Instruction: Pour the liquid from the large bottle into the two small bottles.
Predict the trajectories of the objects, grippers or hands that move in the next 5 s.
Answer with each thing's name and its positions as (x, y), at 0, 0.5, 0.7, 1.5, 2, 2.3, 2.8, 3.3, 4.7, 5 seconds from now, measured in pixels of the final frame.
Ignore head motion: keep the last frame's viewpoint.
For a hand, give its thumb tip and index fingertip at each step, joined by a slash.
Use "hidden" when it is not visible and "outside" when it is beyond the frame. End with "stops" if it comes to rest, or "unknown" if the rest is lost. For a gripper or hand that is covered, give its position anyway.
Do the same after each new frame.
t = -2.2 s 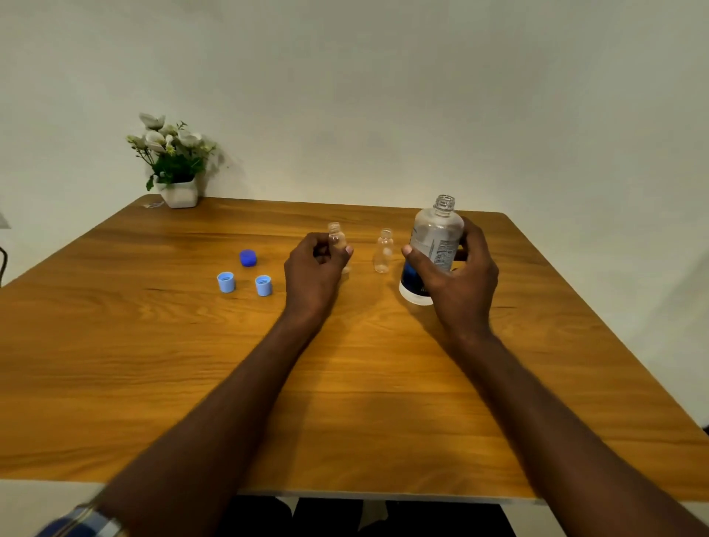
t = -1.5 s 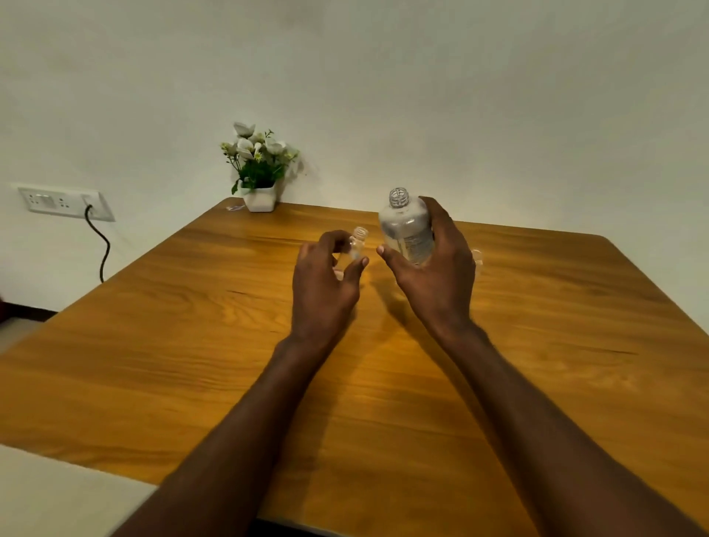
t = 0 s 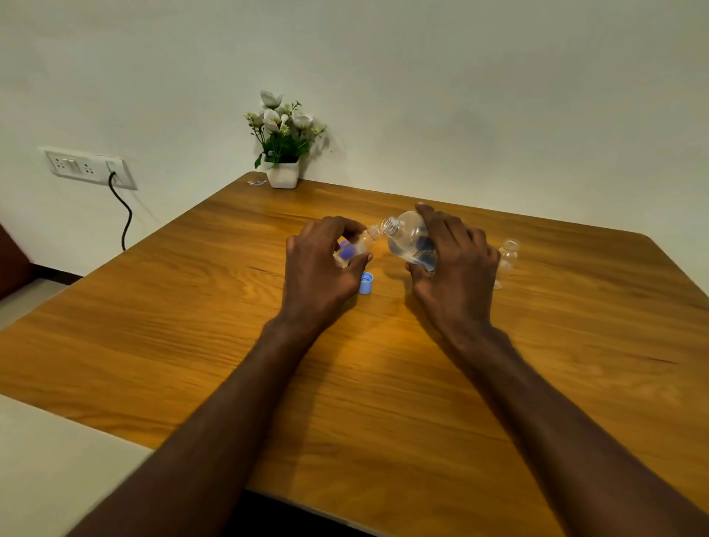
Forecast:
right hand: (408, 267)/(429, 206) (411, 269)/(427, 205) (413, 268)/(426, 205) (420, 268)/(426, 203) stops

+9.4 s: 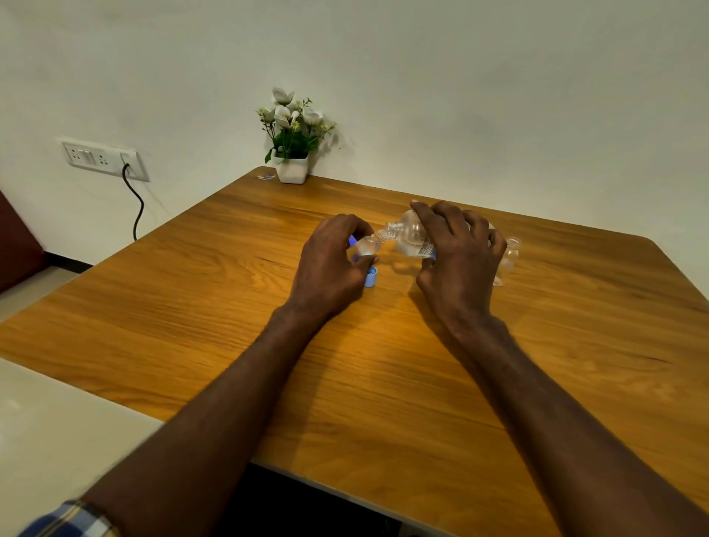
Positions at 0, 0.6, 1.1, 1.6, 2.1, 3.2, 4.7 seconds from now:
large clear bottle with dark label: (418, 236) (414, 234) (434, 226) (439, 233) stops
small clear bottle: (367, 247) (367, 244) (365, 237) (355, 228) (323, 222) (416, 256) (499, 279)
light blue cap: hidden hidden hidden hidden (333, 263) (521, 228) (516, 255)
left hand: (376, 258)/(370, 238) (380, 254)/(370, 235) (380, 245)/(365, 225) (371, 233)/(357, 213) (334, 228)/(324, 208) (429, 256)/(416, 236) (512, 281)/(499, 261)
right hand: (425, 263)/(426, 198) (416, 263)/(426, 198) (406, 240)/(455, 196) (413, 232)/(479, 200) (359, 253)/(369, 228) (514, 234)/(514, 209) (519, 256)/(523, 237)

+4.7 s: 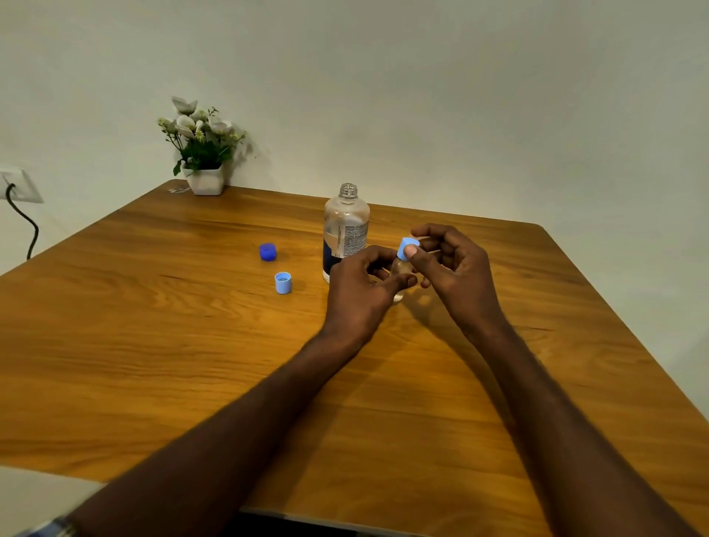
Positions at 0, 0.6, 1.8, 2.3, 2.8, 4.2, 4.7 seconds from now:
small clear bottle: (401, 272) (401, 273) (402, 275) (402, 278) (407, 282) (306, 277) (303, 280)
light blue cap: (408, 248) (408, 246) (409, 248) (410, 252) (413, 255) (307, 256) (304, 259)
left hand: (411, 273)/(400, 256) (408, 272)/(400, 256) (410, 275)/(400, 256) (406, 276)/(406, 258) (411, 280)/(413, 267) (318, 276)/(305, 266) (325, 281)/(294, 252)
right hand: (412, 249)/(416, 231) (402, 254)/(413, 244) (404, 253)/(415, 236) (399, 259)/(409, 242) (405, 261)/(402, 244) (335, 264)/(377, 221) (318, 246)/(357, 221)

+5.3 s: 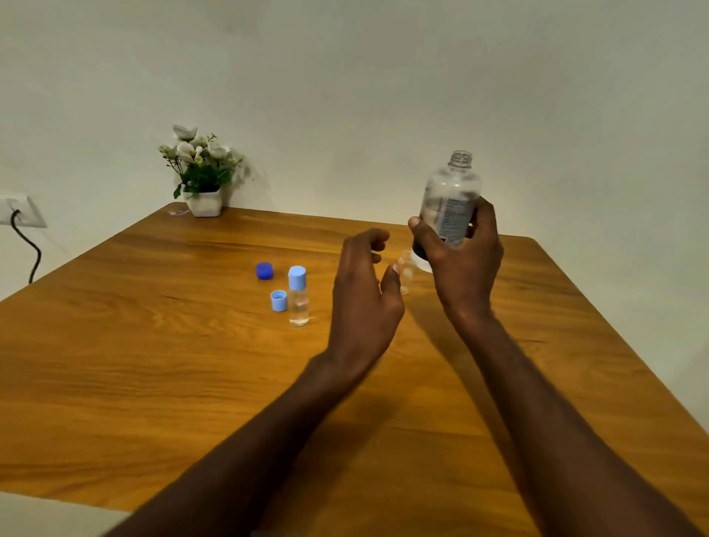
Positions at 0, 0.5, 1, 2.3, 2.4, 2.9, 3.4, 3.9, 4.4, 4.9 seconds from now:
large clear bottle with dark label: (446, 213) (457, 240) (444, 243) (440, 247) stops
small clear bottle: (405, 273) (407, 268) (390, 252) (387, 257) (387, 258) stops
left hand: (395, 265)/(385, 232) (411, 272)/(402, 263) (395, 257)/(387, 243) (395, 263)/(390, 246) (395, 263)/(389, 246) (395, 264)/(389, 246) stops
right hand: (416, 214)/(460, 197) (430, 246)/(470, 220) (430, 263)/(458, 220) (443, 273)/(446, 220) (444, 273)/(446, 220) stops

